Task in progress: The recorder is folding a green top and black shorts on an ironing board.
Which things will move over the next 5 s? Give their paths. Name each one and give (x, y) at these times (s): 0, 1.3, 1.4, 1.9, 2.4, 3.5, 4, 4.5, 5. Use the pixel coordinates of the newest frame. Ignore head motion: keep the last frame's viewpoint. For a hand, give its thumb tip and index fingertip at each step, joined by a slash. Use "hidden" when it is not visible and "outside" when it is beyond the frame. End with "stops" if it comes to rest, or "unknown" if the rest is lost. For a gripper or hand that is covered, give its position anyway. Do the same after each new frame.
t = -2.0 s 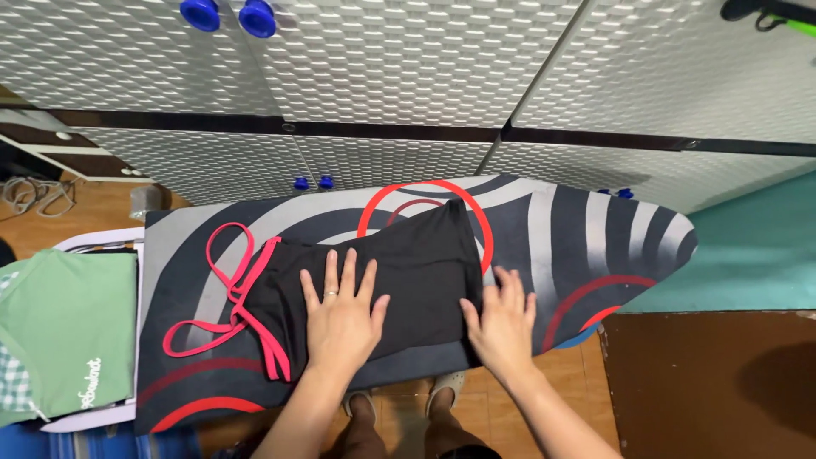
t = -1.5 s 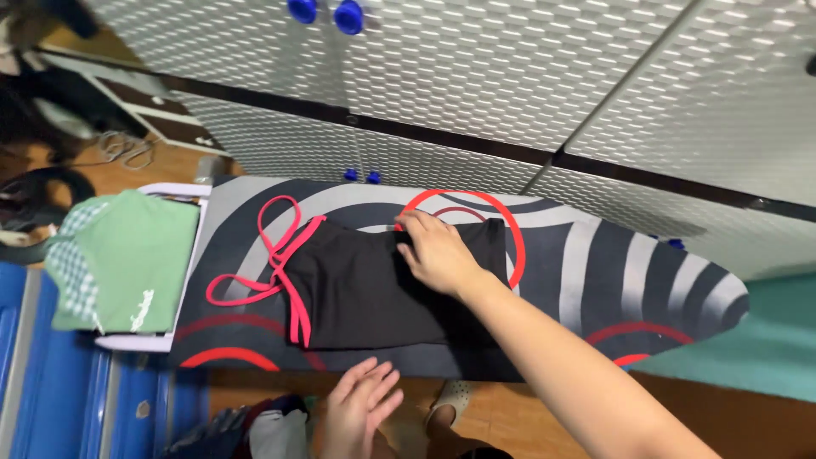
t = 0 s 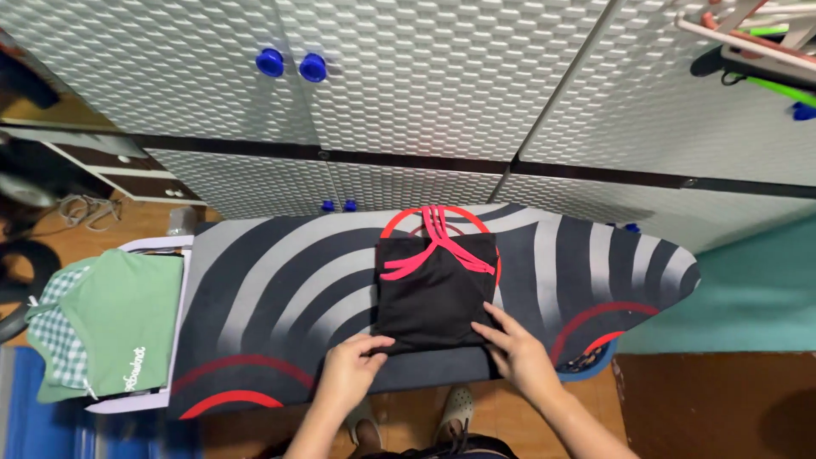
left hand: (385, 360)/(388, 345) (401, 277)/(407, 264) (409, 298)/(408, 273) (390, 288)/(409, 291) (390, 269)/(400, 261) (381, 280)/(383, 287) (392, 277)/(386, 280) (378, 285)/(369, 302) (395, 289)/(367, 261)
right hand: (494, 346)/(475, 321) (460, 276)/(451, 239) (448, 309)/(433, 277) (447, 274)/(435, 270) (432, 263)/(429, 279) (474, 288)/(474, 297) (474, 281)/(465, 284) (473, 274)/(483, 289) (468, 286)/(468, 251)

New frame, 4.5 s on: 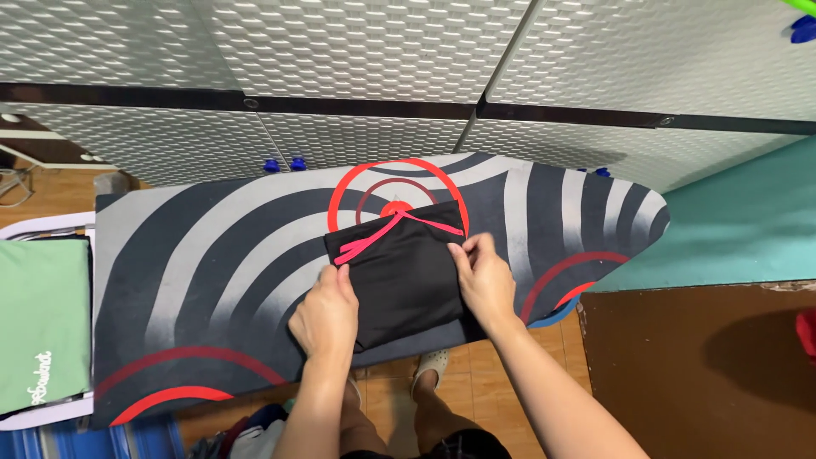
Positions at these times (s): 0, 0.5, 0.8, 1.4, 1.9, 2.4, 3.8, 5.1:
black garment with pink straps: (400, 274) (403, 273) (401, 270) (396, 280) (401, 286) (400, 286) (420, 274) (319, 347)
left hand: (344, 268)/(335, 286) (363, 271)/(327, 241) (406, 277)/(378, 235) (440, 315)/(449, 288) (393, 349)/(394, 334) (352, 362)/(352, 351) (416, 290)/(394, 252) (271, 371)/(286, 335)
right hand: (453, 246)/(464, 262) (447, 261)/(446, 221) (410, 274)/(405, 233) (382, 245)/(381, 216) (338, 279)/(341, 260) (433, 243)/(433, 238) (438, 294)/(438, 245) (352, 297)/(335, 287)

